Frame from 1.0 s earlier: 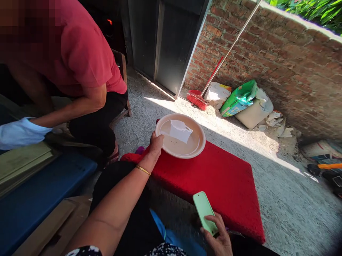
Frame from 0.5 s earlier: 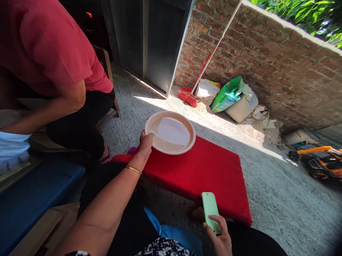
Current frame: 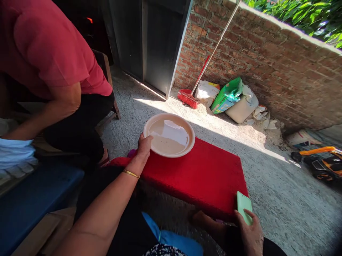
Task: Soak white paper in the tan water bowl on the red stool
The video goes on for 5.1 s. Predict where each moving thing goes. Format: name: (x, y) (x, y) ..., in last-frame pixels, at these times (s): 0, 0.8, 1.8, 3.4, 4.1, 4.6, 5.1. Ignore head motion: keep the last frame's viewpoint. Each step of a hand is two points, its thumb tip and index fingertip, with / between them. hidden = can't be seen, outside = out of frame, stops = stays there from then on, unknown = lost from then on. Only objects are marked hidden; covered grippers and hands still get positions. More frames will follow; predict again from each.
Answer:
light green scrub brush: (245, 208) (247, 198) (187, 173) (213, 195) (233, 205) (214, 194) (185, 173)
right hand: (236, 207)/(243, 209) (237, 198)/(243, 197) (182, 180)/(184, 172) (200, 200)/(206, 195) (221, 203)/(228, 203) (207, 200)/(212, 193) (184, 179)/(184, 173)

